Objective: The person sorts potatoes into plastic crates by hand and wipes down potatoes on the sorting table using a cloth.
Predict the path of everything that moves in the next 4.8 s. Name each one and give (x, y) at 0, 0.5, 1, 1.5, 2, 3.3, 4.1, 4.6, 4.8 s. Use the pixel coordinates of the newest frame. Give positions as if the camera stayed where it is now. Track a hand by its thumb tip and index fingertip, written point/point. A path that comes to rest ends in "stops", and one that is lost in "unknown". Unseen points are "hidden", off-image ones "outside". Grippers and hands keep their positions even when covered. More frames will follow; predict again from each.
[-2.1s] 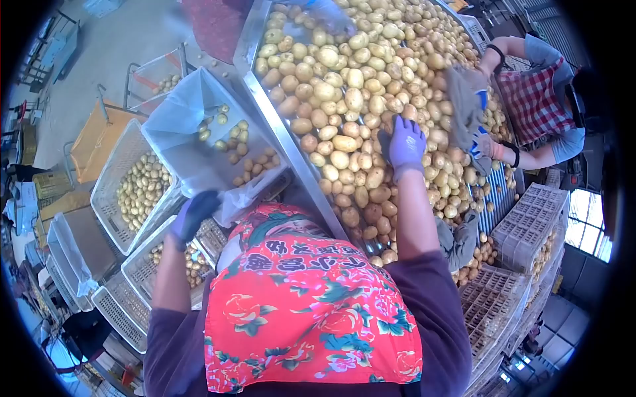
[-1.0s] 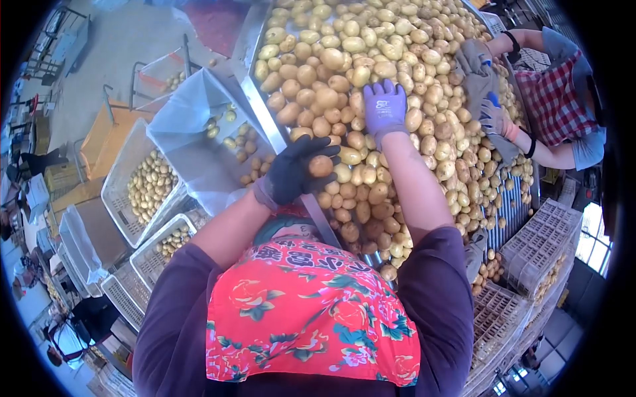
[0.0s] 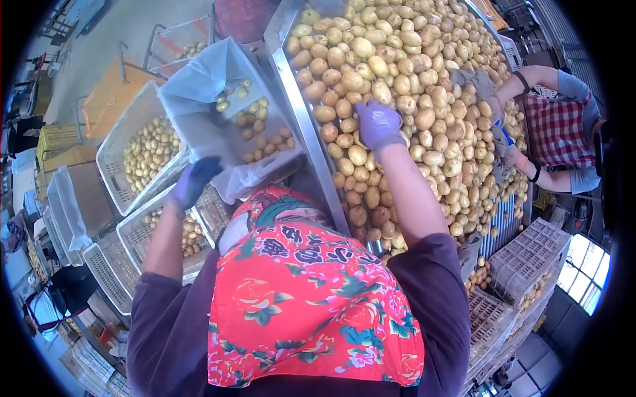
pair of small potatoes: hidden hidden (314, 138) (297, 155) (291, 157) (170, 54) hidden hidden hidden
handful of small potatoes: hidden hidden hidden hidden hidden hidden hidden (358, 173) (317, 180)
left hand: (214, 166)/(219, 159) (332, 162)/(345, 152) (329, 141)/(339, 117) (294, 124)/(322, 131) (295, 161)/(308, 146) (176, 52)/(187, 50) (317, 115)/(318, 90) (318, 153)/(327, 136) (316, 178)/(334, 160)
right hand: (364, 120)/(359, 108) (364, 116)/(363, 106) (345, 127)/(340, 107) (329, 134)/(326, 117) (341, 144)/(341, 134) (373, 181)/(380, 168) (365, 193)/(355, 176) (354, 179)/(352, 165) (345, 181)/(345, 161)

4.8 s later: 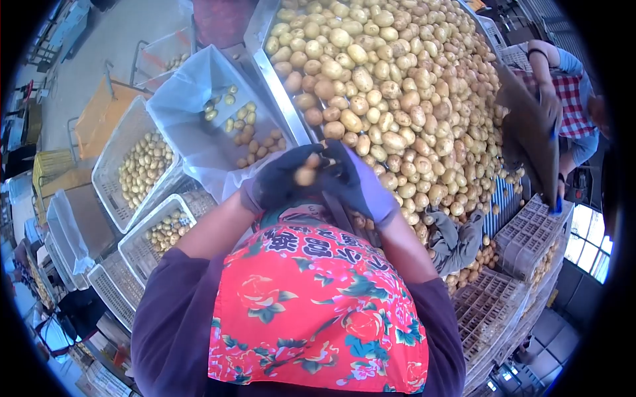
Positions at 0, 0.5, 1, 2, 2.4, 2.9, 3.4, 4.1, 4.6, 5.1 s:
handful of small potatoes: (308, 170) (295, 147) (168, 62) hidden hidden hidden hidden hidden hidden hidden
small potatoes: hidden hidden hidden hidden (377, 168) (354, 168) (287, 169) (241, 151) hidden hidden
left hand: (306, 166)/(322, 148) (294, 135)/(318, 127) (151, 63)/(169, 58) (335, 121)/(338, 101) (305, 120)/(312, 112) (294, 130)/(304, 125) (289, 172)/(302, 162) (244, 146)/(253, 130) (317, 113)/(309, 79) (357, 130)/(359, 96)
right hand: (336, 168)/(334, 148) (336, 146)/(342, 118) (363, 147)/(365, 130) (360, 173)/(361, 169) (361, 185)/(357, 176) (349, 176)/(346, 160) (318, 177)/(312, 152) (289, 177)/(281, 140) (370, 169)/(378, 147) (387, 124)/(404, 108)

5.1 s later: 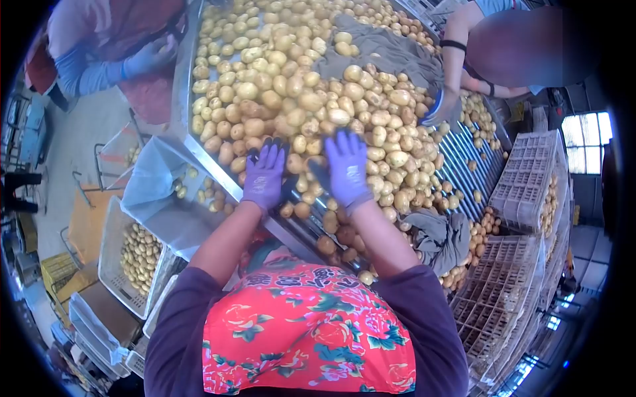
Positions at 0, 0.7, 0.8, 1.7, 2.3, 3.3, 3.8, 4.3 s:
left hand: (295, 177)/(285, 145) (292, 178)/(283, 147) (292, 178)/(283, 147) (91, 238)/(97, 223) (222, 184)/(207, 169) (253, 169)/(246, 149) (278, 121)/(272, 97) (253, 68)/(244, 49)
right hand: (316, 163)/(326, 141) (397, 95)/(405, 78) (394, 101)/(398, 87) (257, 210)/(248, 186) (325, 179)/(328, 164) (318, 102)/(324, 87) (313, 99)/(319, 85) (311, 100)/(318, 88)

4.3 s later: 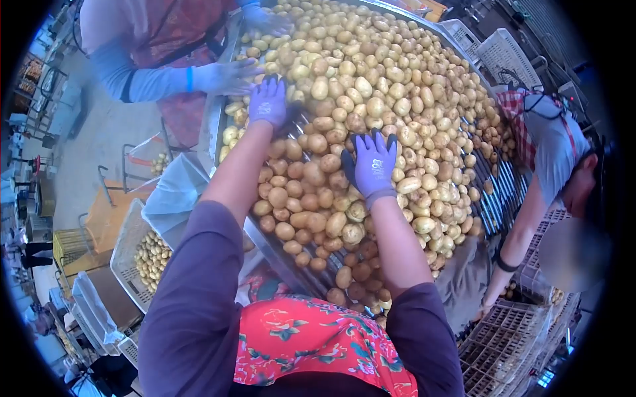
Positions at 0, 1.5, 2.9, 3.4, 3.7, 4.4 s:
large brown potato: hidden hidden hidden (261, 176) (255, 181) (256, 232)
large yellow potato: hidden hidden hidden (302, 184) (286, 186) (309, 216)
left hand: (291, 103)/(283, 80) (276, 124)/(274, 119) (286, 167)/(280, 141) (251, 173)/(246, 158) (258, 204)/(263, 186) (259, 243)/(263, 212)
right hand: (347, 152)/(357, 139) (296, 187)/(293, 162) (337, 157)/(339, 132) (312, 186)/(319, 176) (283, 198)/(284, 182) (317, 225)/(308, 201)

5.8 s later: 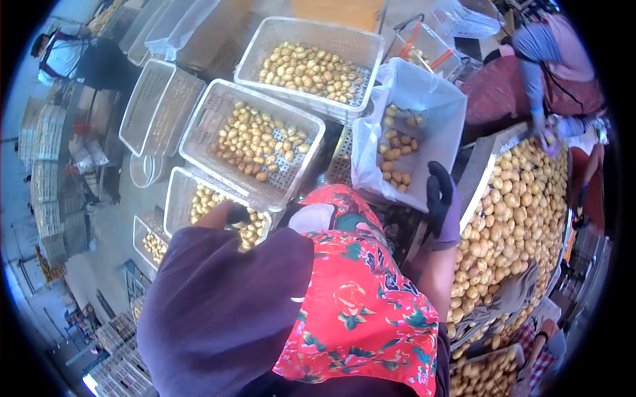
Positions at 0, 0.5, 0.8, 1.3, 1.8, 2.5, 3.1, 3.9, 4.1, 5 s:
grey wiping cloth: (509, 296) (509, 296) (509, 296) (509, 296) (509, 296) (484, 301) (488, 364) outside outside (474, 360)
grey cloth: hidden hidden hidden hidden hidden hidden hidden (547, 328) (524, 286) (526, 291)
large yellow potato: hidden (338, 170) (383, 209) hidden hidden hidden hidden hidden hidden hidden
left hand: (247, 216)/(249, 215) (326, 137)/(353, 150) (387, 197)/(394, 197) (467, 195)/(472, 181) (465, 306)/(471, 302) (490, 304)/(497, 302) (495, 305)/(499, 305) (569, 327)/(570, 329) (548, 267)/(552, 263) unknown
right hand: (432, 180)/(433, 168) (443, 251)/(450, 239) (438, 284)/(446, 275) (443, 312)/(449, 304) (411, 387)/(414, 385) (484, 313)/(486, 314) outside unknown

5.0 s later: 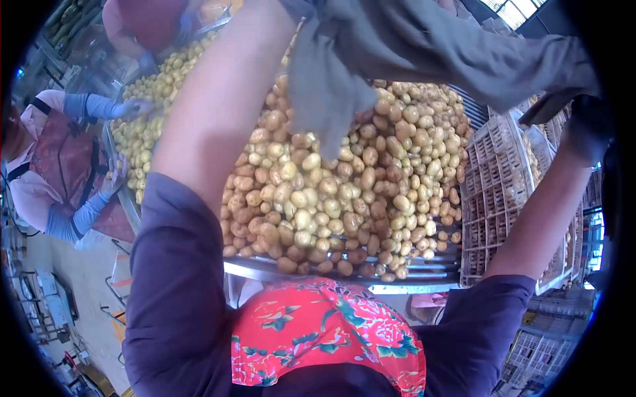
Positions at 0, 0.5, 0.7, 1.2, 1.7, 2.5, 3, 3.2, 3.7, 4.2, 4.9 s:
grey wiping cloth: (369, 89) (335, 81) (332, 78) (315, 107) (301, 134) (327, 106) (315, 132) (308, 125) (296, 184) (295, 214) (338, 148)

